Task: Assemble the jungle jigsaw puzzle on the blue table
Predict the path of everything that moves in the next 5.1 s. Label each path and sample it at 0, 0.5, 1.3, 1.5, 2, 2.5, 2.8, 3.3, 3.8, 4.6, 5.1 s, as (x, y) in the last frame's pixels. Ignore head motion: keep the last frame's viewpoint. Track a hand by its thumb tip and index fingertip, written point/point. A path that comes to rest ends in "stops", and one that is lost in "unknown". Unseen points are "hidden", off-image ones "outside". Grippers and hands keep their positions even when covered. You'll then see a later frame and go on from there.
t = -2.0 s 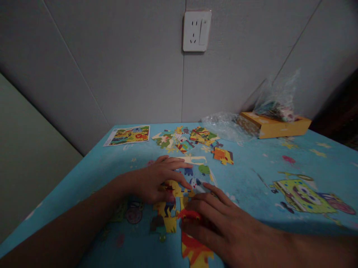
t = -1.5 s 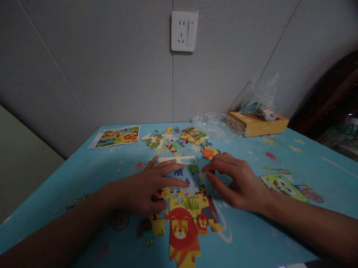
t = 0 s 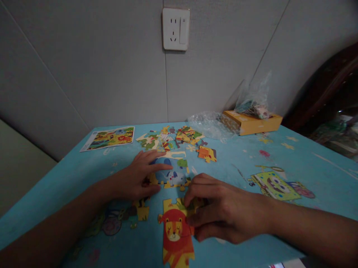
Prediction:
assembled lion puzzle section: (180, 227) (180, 227) (180, 224) (180, 224) (177, 219) stops
assembled elephant puzzle section: (164, 171) (162, 170) (160, 168) (155, 167) stops
orange lion-body puzzle piece: (207, 154) (207, 154) (205, 153) (205, 156) (202, 164) (205, 232) stops
left hand: (160, 189)/(172, 170) (159, 186)/(170, 167) (161, 191)/(173, 172) outside/(199, 218) outside/(198, 212) outside/(192, 216) outside/(193, 216) outside/(196, 207) outside/(195, 207) outside/(198, 206) outside/(197, 208)
right hand: (198, 246)/(192, 231) (197, 242)/(193, 229) (204, 156)/(203, 150) (204, 159)/(202, 148) (199, 160)/(203, 165) (198, 230)/(186, 216) (196, 231)/(190, 223) (197, 229)/(214, 216) (208, 237)/(210, 213) outside/(201, 209) outside/(200, 208)

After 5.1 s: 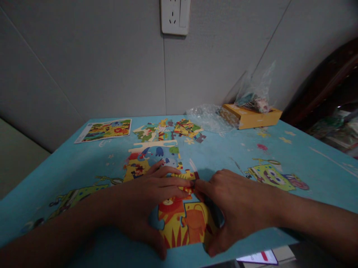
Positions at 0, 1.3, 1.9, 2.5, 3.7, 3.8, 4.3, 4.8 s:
orange lion-body puzzle piece: (199, 223) (200, 222) (200, 229) (198, 211) (196, 226) (196, 225) (197, 215) (197, 216)
left hand: (161, 267)/(194, 198) (161, 267)/(195, 209) (163, 247)/(182, 217) (164, 252)/(182, 218) (164, 242)/(181, 218) (164, 242)/(181, 218) (162, 239)/(179, 219) (163, 239)/(181, 218)
right hand: (209, 257)/(197, 199) (214, 257)/(195, 202) (206, 254)/(203, 210) (204, 212)/(199, 206) (214, 263)/(193, 214) (211, 256)/(194, 203) (210, 247)/(196, 194) (214, 246)/(205, 221)

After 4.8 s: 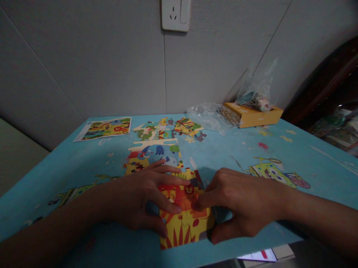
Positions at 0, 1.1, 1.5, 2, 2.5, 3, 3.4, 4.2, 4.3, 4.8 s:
left hand: (164, 237)/(182, 217) (158, 169)/(165, 152) (159, 166)/(162, 145) (144, 137)/(151, 137) (145, 134)/(148, 139) (158, 148)/(162, 140) (159, 150)/(163, 141) (146, 138)/(149, 140) (140, 136)/(144, 138) (146, 139)/(150, 137)
right hand: (215, 244)/(206, 220) (211, 248)/(176, 194) (198, 219)/(179, 177) (190, 140)/(185, 142) (182, 135)/(177, 133) (184, 131)/(184, 122) (192, 123)/(188, 121) (195, 128)/(188, 125) (191, 129)/(183, 125) (173, 138)/(168, 139)

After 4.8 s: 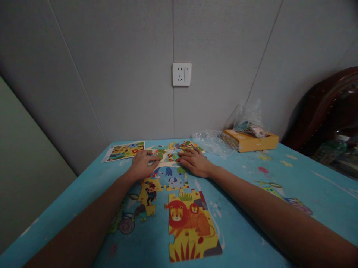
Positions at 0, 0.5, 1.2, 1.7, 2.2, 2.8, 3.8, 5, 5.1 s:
left hand: (158, 161)/(161, 159) (160, 165)/(164, 163) (162, 165)/(165, 163) (161, 164)/(164, 161) (167, 173)/(170, 167) (169, 191)/(178, 176) (166, 189)/(176, 177) stops
right hand: (180, 161)/(176, 162) (184, 159)/(182, 157) (186, 160)/(185, 157) (186, 160)/(186, 157) (188, 162)/(189, 159) (198, 211)/(197, 193) (200, 210)/(200, 202) (200, 209)/(201, 200) (200, 209)/(201, 199)

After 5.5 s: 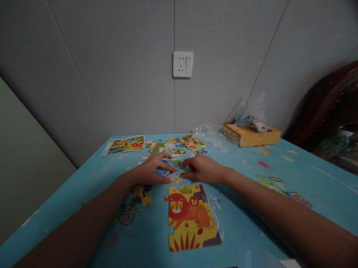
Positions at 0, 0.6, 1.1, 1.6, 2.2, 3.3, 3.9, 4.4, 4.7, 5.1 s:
assembled lion puzzle section: (183, 211) (183, 211) (183, 211) (183, 211) (180, 216) (211, 205) (215, 194) stops
assembled elephant puzzle section: (161, 173) (161, 173) (161, 174) (161, 174) (161, 172) (159, 174) (159, 184) stops
orange lion-body puzzle piece: (202, 220) (202, 220) (202, 220) (202, 220) (203, 223) (224, 211) (231, 203) stops
left hand: (169, 182)/(176, 172) (169, 180)/(176, 170) (168, 182)/(176, 171) (168, 185)/(176, 173) (168, 180)/(175, 169) (166, 183)/(174, 169) (167, 171)/(171, 165) (155, 154)/(152, 152) stops
right hand: (183, 177)/(181, 170) (183, 179)/(181, 176) (182, 181)/(180, 177) (182, 183)/(181, 179) (179, 223)/(169, 203) (199, 207)/(192, 198) (195, 158)/(193, 159) (195, 153)/(194, 150) stops

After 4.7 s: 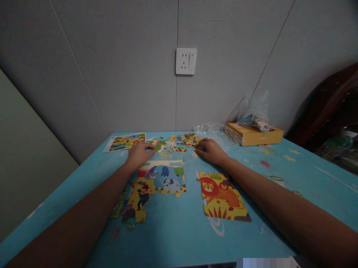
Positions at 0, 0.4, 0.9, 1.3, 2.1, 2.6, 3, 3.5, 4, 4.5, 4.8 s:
yellow and light-green puzzle piece: hidden hidden hidden hidden (175, 140) (164, 145) (157, 140) (152, 138) (148, 139) (161, 147) (162, 146)
yellow patterned puzzle piece: hidden hidden hidden hidden (181, 143) (175, 141) (170, 146) (187, 134) (189, 139) hidden hidden
green and yellow foliage puzzle piece: hidden hidden hidden hidden hidden hidden hidden (168, 143) (168, 143) (174, 143) (176, 145)
left hand: (155, 150)/(154, 148) (154, 150)/(154, 148) (156, 151)/(156, 148) (147, 142)/(147, 149) (163, 140)/(162, 138) (169, 144)/(167, 141) (165, 144)/(159, 135) (162, 142)/(155, 136) (158, 141)/(151, 137) (168, 147)/(164, 143) (168, 150)/(164, 142)
right hand: (195, 150)/(195, 149) (196, 150)/(195, 149) (196, 147)/(201, 137) (183, 140)/(189, 135) (178, 134)/(177, 132) (172, 140)/(171, 133) (173, 143)/(172, 139) (191, 131)/(190, 128) (188, 135)/(187, 133) (174, 146)/(176, 142) (176, 146)/(176, 141)

